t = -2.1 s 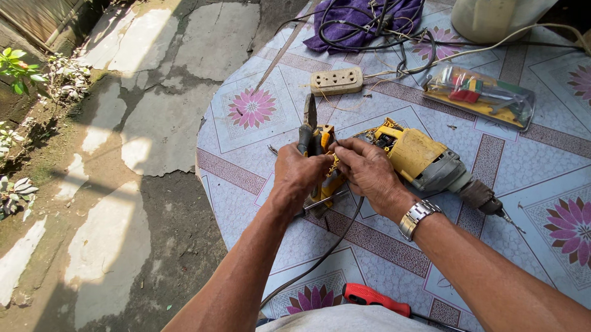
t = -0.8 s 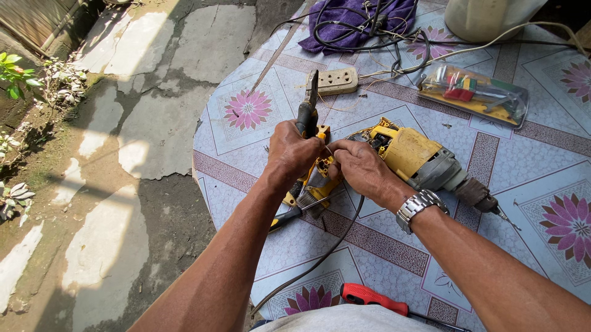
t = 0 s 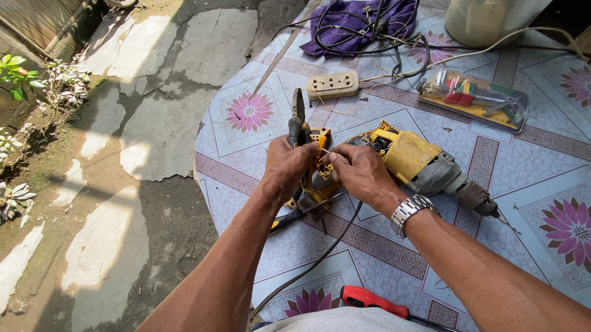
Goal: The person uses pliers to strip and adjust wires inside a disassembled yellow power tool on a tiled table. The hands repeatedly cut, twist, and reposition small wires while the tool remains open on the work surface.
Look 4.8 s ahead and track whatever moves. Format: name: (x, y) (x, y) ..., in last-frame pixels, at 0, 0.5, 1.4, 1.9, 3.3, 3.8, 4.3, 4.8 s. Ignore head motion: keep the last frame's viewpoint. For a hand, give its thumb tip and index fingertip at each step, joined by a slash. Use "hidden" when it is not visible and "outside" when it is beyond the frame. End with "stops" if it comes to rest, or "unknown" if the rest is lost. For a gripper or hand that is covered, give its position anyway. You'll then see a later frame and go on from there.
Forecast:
yellow and black pliers: (297, 131) (300, 166) (310, 171) (314, 172) (317, 170) (316, 171) stops
left hand: (319, 145)/(316, 151) (313, 180)/(312, 192) (318, 181)/(312, 196) (311, 194)/(307, 188) (314, 195)/(306, 186) (320, 193)/(305, 194) (312, 199)/(304, 193) (311, 199)/(304, 192)
right hand: (331, 156)/(326, 162) (335, 152)/(329, 161) (329, 152)/(333, 160) (334, 152)/(338, 161) stops

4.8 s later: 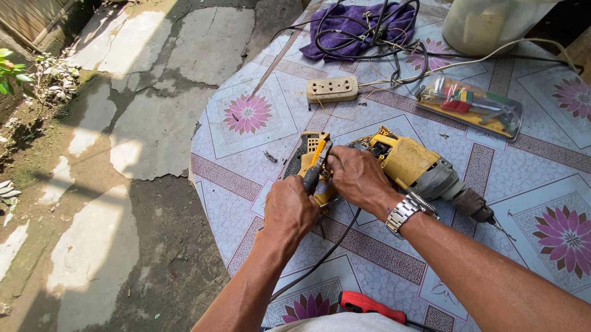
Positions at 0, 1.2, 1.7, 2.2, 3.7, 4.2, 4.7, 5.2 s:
left hand: (309, 201)/(301, 194) (310, 197)/(303, 194) (324, 198)/(308, 194) (319, 202)/(312, 195) (329, 183)/(316, 193) (328, 184)/(313, 187) (316, 191)/(308, 190) (323, 186)/(309, 200)
right hand: (330, 160)/(334, 166) (331, 161)/(332, 170) (331, 167)/(329, 167) (331, 170)/(332, 171) (332, 151)/(328, 161) (334, 149)/(338, 155) (328, 153)/(330, 166) (327, 161)/(328, 163)

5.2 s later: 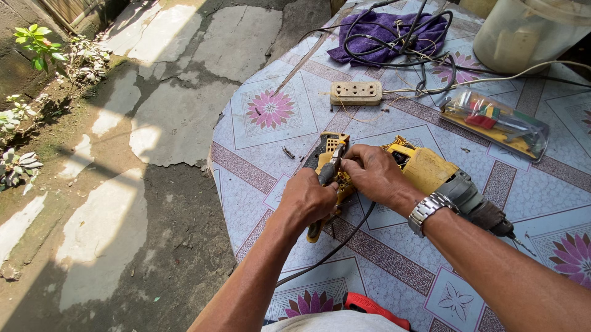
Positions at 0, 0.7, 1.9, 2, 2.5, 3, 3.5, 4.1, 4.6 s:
left hand: (338, 186)/(322, 198) (331, 198)/(318, 195) (326, 194)/(319, 190) (327, 195)/(319, 192) (326, 192)/(322, 186) (341, 183)/(330, 189) (338, 186)/(325, 186) (324, 191)/(322, 187) (322, 193)/(317, 191)
right hand: (344, 162)/(344, 164) (343, 169)/(342, 166) (344, 157)/(341, 164) (345, 157)/(342, 165) (350, 156)/(343, 164) (353, 151)/(359, 160) (354, 152)/(360, 159) (348, 157)/(341, 164) (343, 160)/(345, 171)

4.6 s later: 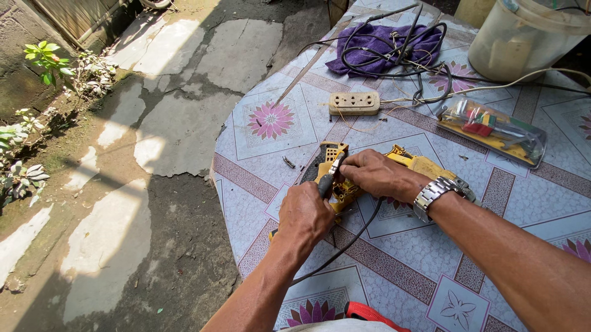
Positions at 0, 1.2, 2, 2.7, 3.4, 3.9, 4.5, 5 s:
yellow and black pliers: (326, 183) (321, 181) (280, 167) (267, 191) stops
left hand: (320, 202)/(316, 199) (317, 197)/(313, 198) (289, 179)/(276, 186) (324, 160)/(323, 153) (335, 172)/(336, 168) (327, 176)/(325, 189) (332, 176)/(333, 164) (332, 171)/(325, 179)
right hand: (341, 169)/(343, 179) (331, 173)/(349, 187) (345, 171)/(337, 178) (344, 174)/(340, 175) (342, 176)/(340, 176) (340, 181)/(338, 184) (344, 173)/(340, 178) (341, 173)/(339, 175)

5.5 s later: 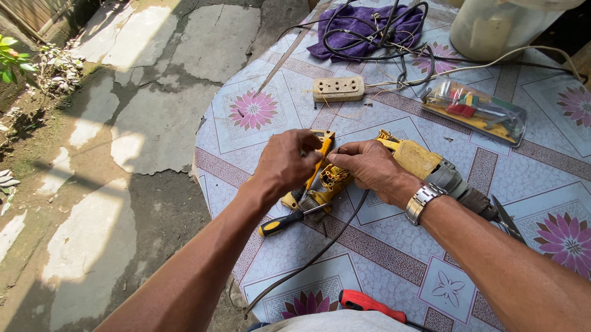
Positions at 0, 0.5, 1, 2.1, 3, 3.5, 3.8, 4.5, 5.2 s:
black power cord: (324, 251) (324, 251) (324, 251) (324, 251) (324, 251) (324, 251) (324, 251) (320, 244) (330, 191)
left hand: (320, 150)/(322, 146) (317, 156)/(316, 167) (324, 156)/(318, 157) (329, 156)/(323, 153) (328, 152)/(324, 146) (320, 155)/(318, 157) (318, 156)/(319, 167) (354, 194)/(344, 189) (331, 178)/(333, 182)
right hand: (332, 156)/(329, 160) (332, 160)/(330, 163) (333, 158)/(331, 162) (337, 155)/(333, 159) (336, 156)/(331, 158) (332, 158)/(329, 161) (332, 158)/(329, 160) (340, 145)/(344, 153) (350, 139)/(341, 147)

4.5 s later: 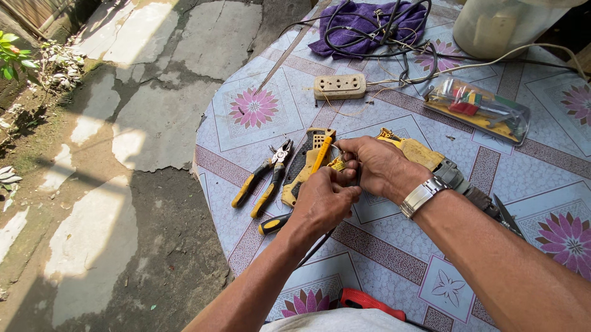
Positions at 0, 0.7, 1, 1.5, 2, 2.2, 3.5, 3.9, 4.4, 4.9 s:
black power cord: (319, 243) (330, 191) (331, 182) (308, 234) (303, 231) (296, 229) (309, 238) (300, 233) stops
left hand: (354, 192)/(344, 188) (331, 176)/(333, 180) (333, 181)/(335, 184) (317, 139)/(316, 146) (315, 146)/(310, 161) (317, 146)/(315, 163) (314, 162)/(313, 159) (319, 161)/(316, 166) (316, 165)/(317, 167) (322, 163)/(321, 162)
right hand: (339, 142)/(344, 150) (349, 137)/(341, 145) (340, 160)/(330, 163) (335, 166)/(330, 165) (347, 157)/(341, 159) (343, 158)/(329, 160) (331, 173)/(329, 171) (330, 169)/(325, 168) (331, 164)/(326, 165) (333, 163)/(329, 167)

